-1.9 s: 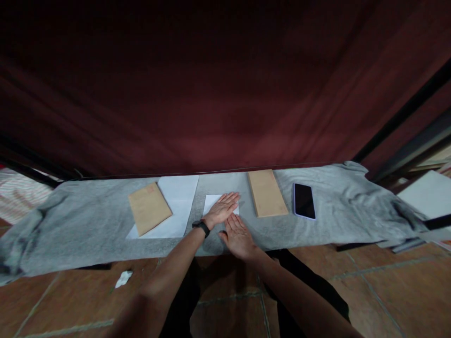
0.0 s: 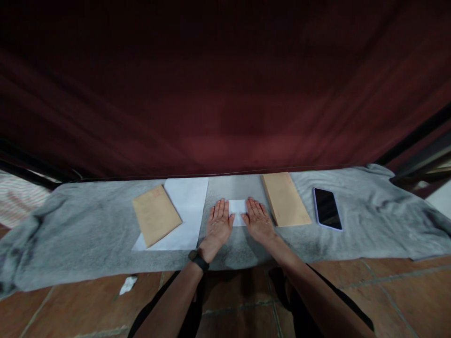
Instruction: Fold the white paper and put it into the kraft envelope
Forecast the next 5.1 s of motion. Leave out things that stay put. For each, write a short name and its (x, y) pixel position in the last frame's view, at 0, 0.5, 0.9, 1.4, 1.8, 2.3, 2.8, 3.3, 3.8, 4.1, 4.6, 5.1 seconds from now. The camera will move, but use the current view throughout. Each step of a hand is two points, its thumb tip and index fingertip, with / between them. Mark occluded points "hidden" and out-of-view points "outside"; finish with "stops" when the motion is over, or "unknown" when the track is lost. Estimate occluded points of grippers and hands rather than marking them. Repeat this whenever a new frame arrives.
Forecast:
left hand: (232, 216)/(227, 202) (226, 215)/(219, 203) (224, 216)/(219, 202) (232, 222)/(234, 208) (230, 222)/(226, 207) (237, 222)/(235, 207) (242, 216)/(238, 204) (232, 215)/(226, 202) (233, 216)/(226, 202) (233, 218)/(226, 203) (235, 227)/(236, 213) (229, 225)/(237, 220)
right hand: (244, 215)/(247, 202) (244, 215)/(250, 201) (246, 215)/(251, 200) (237, 230)/(234, 215) (243, 224)/(245, 209) (248, 223)/(248, 208) (248, 223)/(249, 208) (249, 220)/(251, 206) (244, 218)/(243, 203) (245, 217)/(246, 202) stops

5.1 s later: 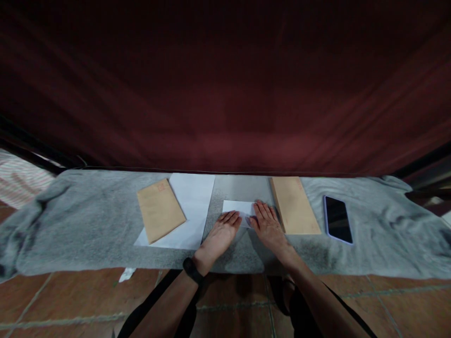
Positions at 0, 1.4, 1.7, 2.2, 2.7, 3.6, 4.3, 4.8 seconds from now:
left hand: (234, 227)/(243, 222) (232, 213)/(231, 207) (231, 218)/(226, 204) (233, 224)/(242, 212) (235, 227)/(246, 215) (236, 216)/(231, 202) (243, 217)/(242, 204) (245, 218)/(239, 203)
right hand: (252, 219)/(254, 206) (261, 207)/(259, 204) (261, 211)/(265, 196) (259, 212)/(260, 199) (258, 212)/(260, 199) (246, 221)/(250, 205) (249, 219)/(255, 206) (252, 221)/(258, 206)

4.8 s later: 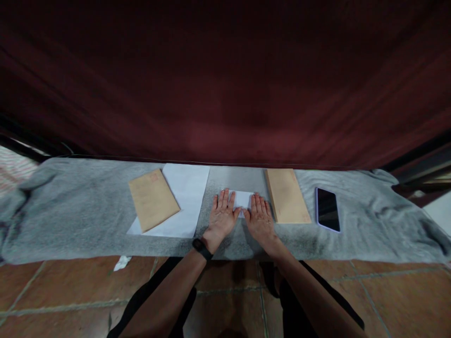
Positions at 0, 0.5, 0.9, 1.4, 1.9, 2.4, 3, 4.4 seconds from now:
left hand: (238, 208)/(233, 194) (238, 209)/(234, 194) (238, 209)/(233, 194) (236, 207)/(228, 193) (230, 207)/(224, 194) (234, 221)/(231, 205) (234, 210)/(234, 196) (234, 206)/(231, 202)
right hand: (246, 211)/(252, 196) (243, 217)/(244, 203) (246, 214)/(251, 199) (245, 214)/(252, 199) (252, 217)/(257, 203) (242, 227)/(247, 211) (247, 223)/(252, 210) (250, 210)/(245, 211)

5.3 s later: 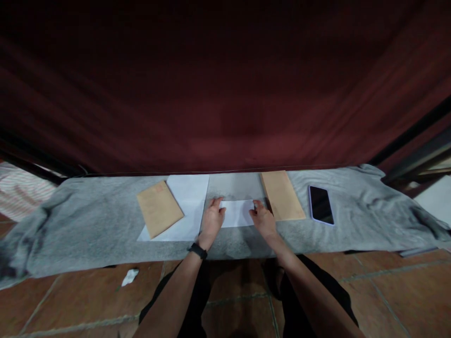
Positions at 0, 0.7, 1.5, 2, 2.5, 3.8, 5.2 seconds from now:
left hand: (222, 209)/(223, 198) (243, 221)/(239, 206) (234, 218)/(230, 204) (231, 218)/(223, 205) (231, 218)/(222, 205) (234, 231)/(223, 215) (227, 225)/(227, 210)
right hand: (253, 211)/(254, 203) (253, 211)/(253, 204) (239, 217)/(242, 204) (243, 217)/(250, 203) (247, 217)/(254, 203) (247, 220)/(250, 206) (243, 218)/(246, 205)

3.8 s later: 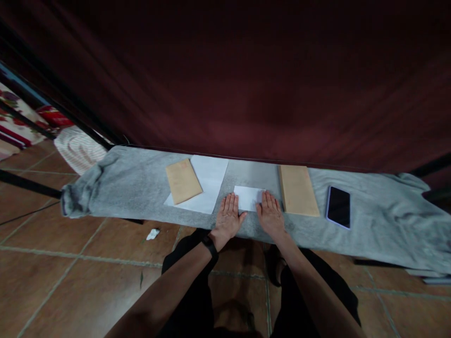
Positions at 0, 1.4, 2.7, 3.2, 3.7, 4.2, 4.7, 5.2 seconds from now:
kraft envelope: (184, 180) (184, 180) (191, 178) (174, 179) (216, 187) (225, 190) (230, 193) (233, 195)
left hand: (245, 213)/(237, 197) (240, 206)/(241, 193) (199, 193)/(201, 194) (186, 190)/(178, 196) (235, 201)/(238, 200) (240, 209)/(239, 182) (238, 214)/(241, 182) (241, 217)/(245, 184)
right hand: (259, 206)/(264, 194) (255, 203)/(259, 192) (241, 201)/(237, 193) (241, 202)/(235, 199) (242, 194)/(236, 193) (250, 196)/(245, 193) (255, 195)/(251, 194) (257, 195)/(252, 194)

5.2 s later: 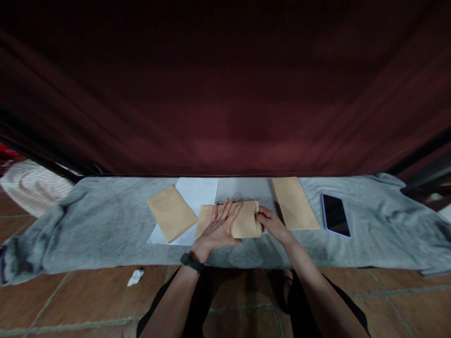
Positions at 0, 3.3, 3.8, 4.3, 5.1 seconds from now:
kraft envelope: (228, 221) (244, 234) (246, 234) (239, 229) (208, 217)
left hand: (241, 244)/(240, 205) (244, 245)/(254, 218) (244, 245)/(251, 215) (239, 241)/(250, 214) (211, 231)/(211, 201)
right hand: (254, 217)/(249, 216) (225, 228)/(228, 218) unknown

